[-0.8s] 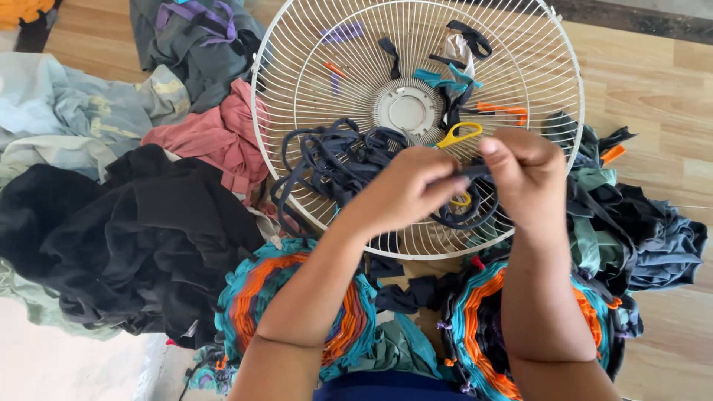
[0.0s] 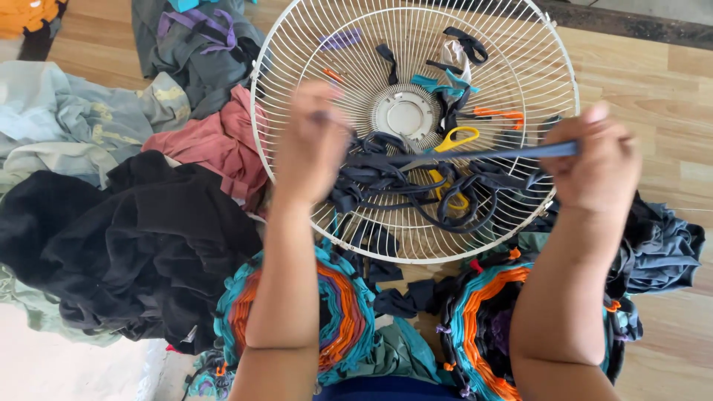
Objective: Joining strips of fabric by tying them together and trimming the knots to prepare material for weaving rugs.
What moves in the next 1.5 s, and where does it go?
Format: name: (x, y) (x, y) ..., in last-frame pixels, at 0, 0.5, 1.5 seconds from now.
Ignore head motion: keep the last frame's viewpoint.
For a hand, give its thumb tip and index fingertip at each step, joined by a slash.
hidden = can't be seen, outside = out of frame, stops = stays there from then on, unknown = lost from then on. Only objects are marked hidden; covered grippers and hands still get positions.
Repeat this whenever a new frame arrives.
dark navy fabric strip: (457, 155) (431, 121) (444, 136)
left hand: (326, 117)/(332, 108) (294, 87)/(326, 103) (373, 120)/(393, 127)
right hand: (598, 106)/(575, 146) (551, 137)/(555, 133) (520, 173)/(521, 146)

